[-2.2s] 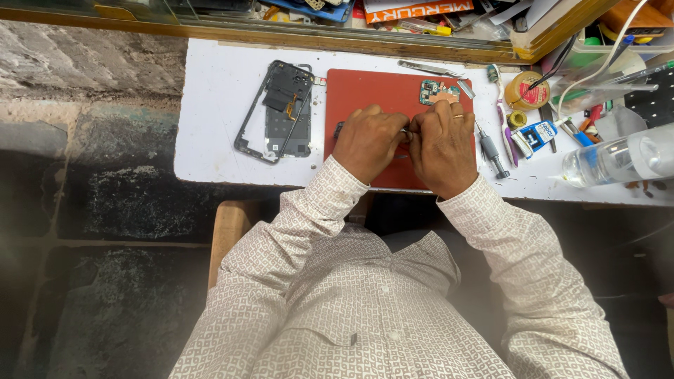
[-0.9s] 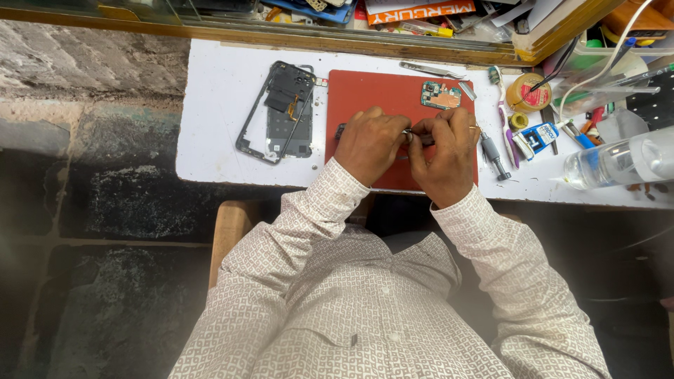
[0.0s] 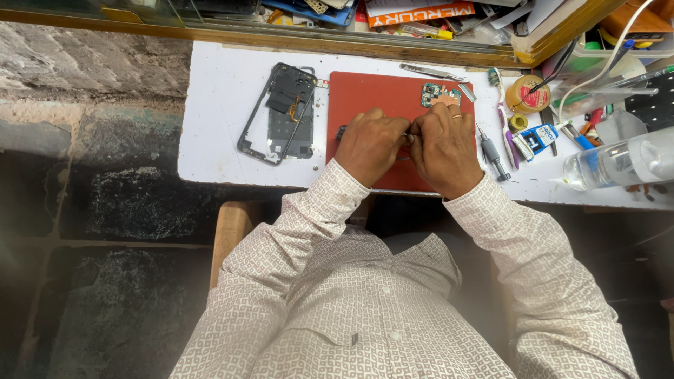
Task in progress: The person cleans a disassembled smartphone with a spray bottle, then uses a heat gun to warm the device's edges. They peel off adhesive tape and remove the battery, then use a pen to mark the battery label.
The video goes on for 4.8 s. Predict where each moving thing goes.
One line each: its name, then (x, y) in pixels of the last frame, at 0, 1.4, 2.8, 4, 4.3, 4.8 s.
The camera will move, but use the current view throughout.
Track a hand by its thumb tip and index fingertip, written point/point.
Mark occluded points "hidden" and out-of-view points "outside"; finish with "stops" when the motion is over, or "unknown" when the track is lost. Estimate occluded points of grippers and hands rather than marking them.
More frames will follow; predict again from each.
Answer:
right hand: (415, 135)/(419, 129) (413, 133)/(417, 128) (424, 125)/(422, 114) (416, 129)/(418, 121) stops

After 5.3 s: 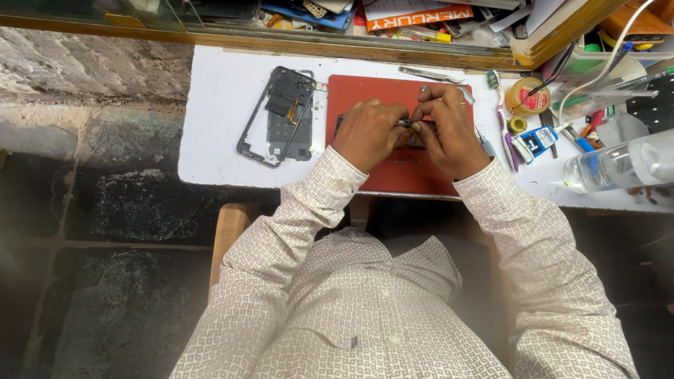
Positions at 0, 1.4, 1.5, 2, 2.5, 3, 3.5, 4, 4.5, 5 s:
opened smartphone body with yellow-edged battery: (400, 132) (392, 127) stops
left hand: (406, 129)/(399, 120) (401, 114)/(396, 111) (400, 116)/(396, 111) (400, 117)/(395, 111) (395, 113)/(392, 110) (387, 118)/(391, 111) (387, 118)/(384, 100) (387, 118)/(386, 108) stops
right hand: (416, 126)/(419, 117) (415, 121)/(415, 104) (414, 122)/(415, 104) (413, 121)/(414, 104) (412, 120)/(414, 103) (411, 120)/(413, 104) (413, 120)/(413, 103) (404, 120)/(404, 111) (408, 126)/(408, 118) (407, 125)/(414, 105)

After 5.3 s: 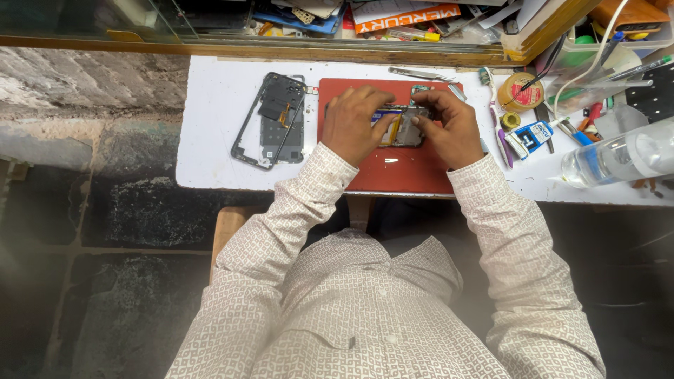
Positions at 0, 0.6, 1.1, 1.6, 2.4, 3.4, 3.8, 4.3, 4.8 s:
opened smartphone body with yellow-edged battery: (383, 126) (381, 122) (379, 121) (379, 121) (381, 121) (383, 122) (381, 122) (382, 121) (382, 101)
left hand: (393, 117)/(390, 103) (395, 92)/(388, 93) (394, 86)/(388, 92) (398, 86)/(393, 89) (393, 99)/(390, 92) (392, 104)/(386, 101) (388, 107)/(386, 101) (390, 106)/(387, 95) (380, 76)/(371, 54)
right hand: (409, 118)/(411, 92) (405, 113)/(410, 88) (406, 109)/(408, 84) (404, 110)/(409, 83) (404, 110)/(409, 80) (404, 110)/(410, 78) (404, 111)/(410, 78) (404, 108)/(410, 73) (399, 79)/(409, 41)

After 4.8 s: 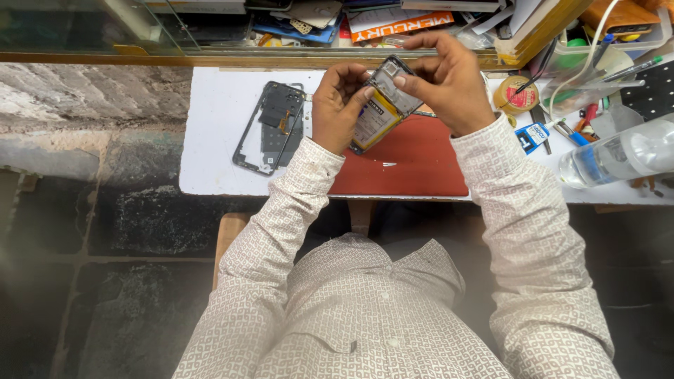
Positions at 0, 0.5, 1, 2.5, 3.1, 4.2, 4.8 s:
opened smartphone body with yellow-edged battery: (380, 106) (372, 104) (368, 106) (361, 102) (357, 100) (363, 115) (357, 129)
tiny thin dark adhesive strip: hidden hidden hidden (342, 82) (330, 77) (313, 86) (318, 105)
left hand: (377, 82)/(369, 61) (361, 85)/(356, 74) (351, 83)/(350, 80) (338, 73)/(342, 73) (324, 67)/(331, 69) (300, 87)/(309, 87) (304, 112)/(318, 102)
right hand: (396, 85)/(405, 48) (382, 103)/(389, 75) (378, 96)/(382, 77) (376, 97)/(383, 64) (359, 114)/(367, 72) (372, 123)/(375, 93) (365, 128)/(364, 108)

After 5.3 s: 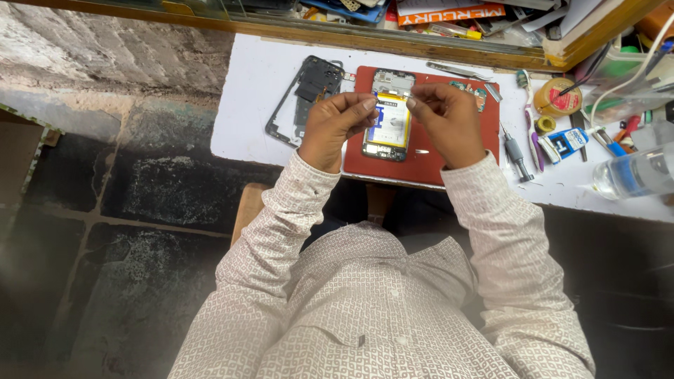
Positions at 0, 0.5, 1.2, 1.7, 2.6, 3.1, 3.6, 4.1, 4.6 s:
tiny thin dark adhesive strip: (392, 100) (412, 150) (431, 166) (429, 173) (425, 177) (424, 165) (411, 180) (402, 192) (401, 190)
left hand: (369, 103)/(374, 101) (405, 150)/(406, 145) (416, 168)/(420, 167) (412, 164)/(413, 165) (418, 174)/(412, 172) (412, 165)/(416, 161) (400, 180)/(403, 177) (397, 189)/(395, 192) (392, 187)/(389, 189)
right hand: (407, 104)/(409, 94) (417, 156)/(414, 157) (441, 174)/(438, 171) (452, 179)/(433, 178) (430, 174)/(427, 174) (437, 168)/(435, 163) (421, 186)/(420, 181) (408, 195)/(407, 191) (409, 195)/(409, 187)

